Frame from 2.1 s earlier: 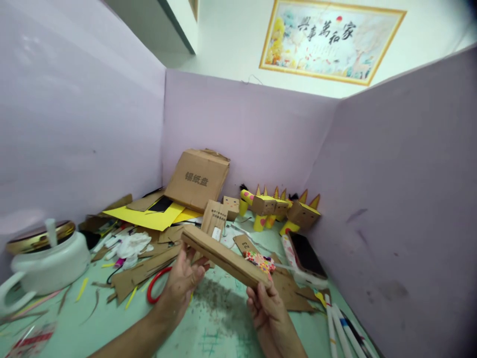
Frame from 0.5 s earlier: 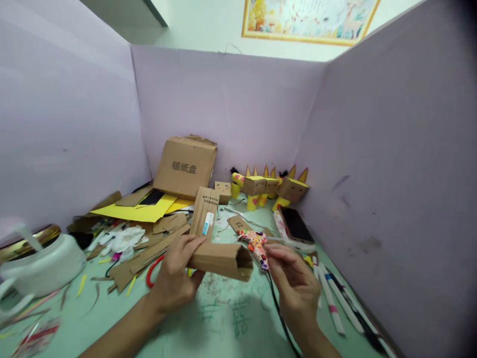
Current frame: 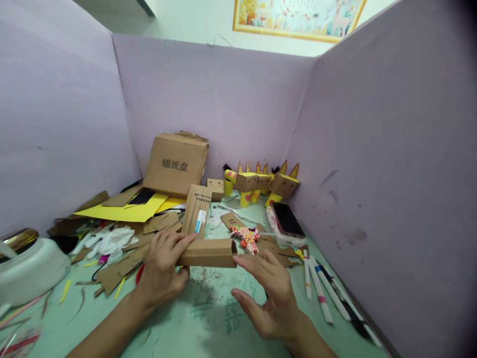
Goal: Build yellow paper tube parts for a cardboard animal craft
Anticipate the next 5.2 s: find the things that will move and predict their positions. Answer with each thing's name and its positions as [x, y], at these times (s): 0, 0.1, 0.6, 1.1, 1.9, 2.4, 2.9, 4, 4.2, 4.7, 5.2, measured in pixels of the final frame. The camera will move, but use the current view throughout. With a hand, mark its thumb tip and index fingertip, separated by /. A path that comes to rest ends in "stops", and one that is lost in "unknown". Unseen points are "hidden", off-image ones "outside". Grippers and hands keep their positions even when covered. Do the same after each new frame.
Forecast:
brown cardboard tube: [200, 253] [201, 255] [197, 261] [217, 236] [222, 249] [218, 247] [218, 252] [219, 315] [220, 330] [219, 330] [219, 337]
left hand: [182, 263]/[198, 235] [182, 264]/[200, 236] [176, 269]/[198, 240] [150, 235]/[145, 215] [161, 254]/[173, 250] [151, 257]/[177, 244] [170, 267]/[175, 272] [208, 300]/[203, 312] [209, 326]/[211, 342] [211, 306]/[201, 321] [206, 314]/[196, 327]
right hand: [237, 293]/[235, 260] [234, 295]/[234, 260] [226, 314]/[222, 273] [261, 255]/[249, 235] [263, 245]/[259, 237] [258, 250]/[256, 237] [250, 255]/[248, 246] [213, 310]/[225, 288] [216, 343]/[227, 315] [210, 323]/[226, 303] [210, 322]/[226, 305]

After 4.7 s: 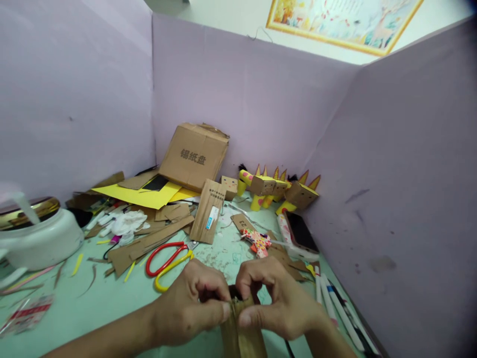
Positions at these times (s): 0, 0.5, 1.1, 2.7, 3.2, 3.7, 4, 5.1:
brown cardboard tube: [244, 341] [244, 348] [241, 351] [239, 286] [240, 266] [241, 248] [250, 249] [240, 257]
left hand: [235, 313]/[222, 326] [229, 321]/[217, 331] [224, 328]/[210, 334] [202, 241]/[198, 243] unknown
right hand: [238, 333]/[248, 311] [239, 332]/[248, 313] [234, 332]/[245, 315] [264, 249]/[262, 241] [292, 292]/[298, 271] [294, 289]/[288, 277] [299, 264]/[290, 272] [268, 271]/[266, 272]

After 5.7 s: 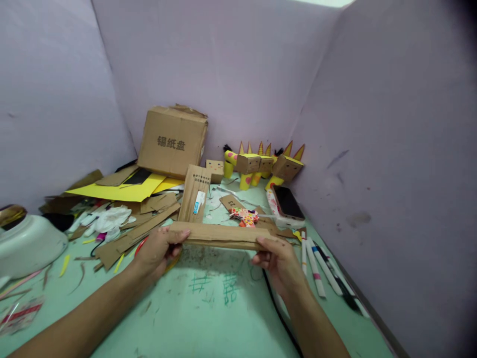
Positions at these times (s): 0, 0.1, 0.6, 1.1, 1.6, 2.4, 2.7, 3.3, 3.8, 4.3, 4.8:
brown cardboard tube: [219, 237] [216, 231] [219, 227] [221, 250] [216, 269] [219, 251] [216, 258] [209, 270] stops
left hand: [191, 229]/[178, 234] [188, 226]/[175, 231] [183, 223]/[180, 226] [194, 236]/[191, 238] [204, 230]/[201, 226] [227, 271]/[225, 234] [206, 228]/[221, 238] [212, 249]/[220, 243] [207, 254]/[219, 245] stops
right hand: [258, 236]/[258, 240] [263, 232]/[263, 238] [287, 223]/[277, 220] [250, 244]/[247, 235] [208, 271]/[199, 241] [226, 237]/[223, 229] [224, 241]/[221, 235] [214, 258]/[208, 252] [216, 263]/[207, 254] [216, 266]/[208, 256] [215, 267]/[207, 251]

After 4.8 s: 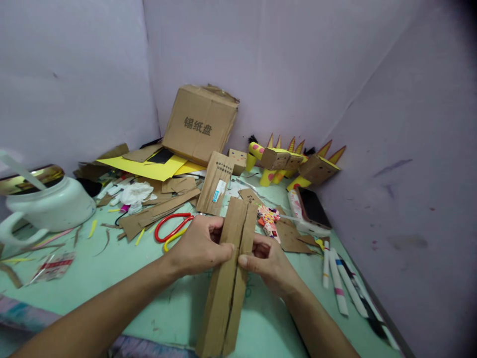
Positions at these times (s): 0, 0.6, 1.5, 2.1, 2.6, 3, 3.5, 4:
brown cardboard tube: [231, 265] [229, 262] [231, 270] [234, 273] [239, 240] [241, 235] [248, 229] [253, 209]
left hand: [234, 249]/[243, 242] [235, 246]/[244, 235] [246, 232]/[241, 237] [244, 237]/[246, 240] [246, 243]/[241, 242] [246, 241]/[244, 239] [247, 239]/[245, 241] [248, 243]/[239, 245]
right hand: [240, 260]/[230, 242] [238, 258]/[232, 240] [241, 238]/[237, 240] [248, 253]/[235, 249] [248, 234]/[243, 236] [246, 245]/[241, 247] [254, 238]/[249, 238] [241, 244]/[241, 252]

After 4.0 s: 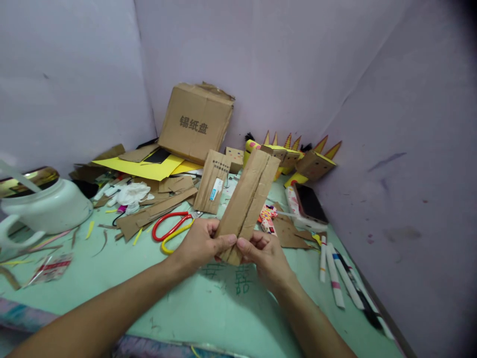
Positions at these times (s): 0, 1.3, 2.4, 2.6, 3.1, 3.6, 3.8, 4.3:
brown cardboard tube: [248, 206] [238, 239] [230, 244] [230, 245] [229, 246] [250, 246] [255, 244] [255, 250]
left hand: [243, 240]/[235, 242] [238, 231]/[253, 241] [227, 264]/[231, 226] [233, 269]/[241, 241] [233, 258]/[240, 245] [242, 268]/[246, 248] [247, 265]/[245, 255] [251, 260]/[243, 263]
right hand: [237, 241]/[237, 249] [257, 225]/[246, 221] [277, 245]/[281, 259] [273, 244]/[282, 262] [316, 274]/[279, 198] [291, 228]/[279, 212] [296, 224]/[283, 213] [298, 217]/[283, 210]

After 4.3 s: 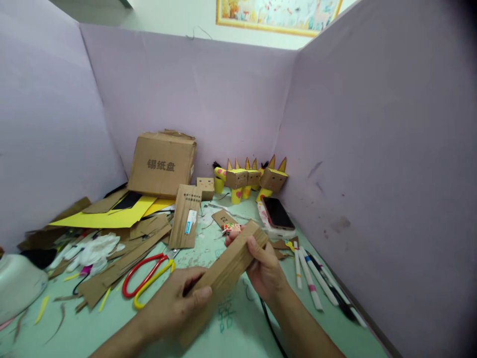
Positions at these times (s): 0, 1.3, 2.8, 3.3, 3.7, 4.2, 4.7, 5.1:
brown cardboard tube: [221, 278] [214, 234] [197, 297] [197, 292] [195, 287] [203, 290] [201, 293] [197, 299]
left hand: [218, 291]/[217, 296] [175, 240]/[168, 228] [197, 303]/[199, 282] [195, 293]/[188, 308] [195, 282]/[185, 295] [195, 289]/[191, 297] [188, 286]/[180, 300] [178, 291]/[155, 304]
right hand: [249, 236]/[241, 232] [244, 239]/[249, 230] [217, 277]/[225, 284] [219, 270]/[227, 280] [238, 252]/[246, 251] [218, 281]/[216, 282] [220, 280]/[216, 283] [224, 281]/[227, 288]

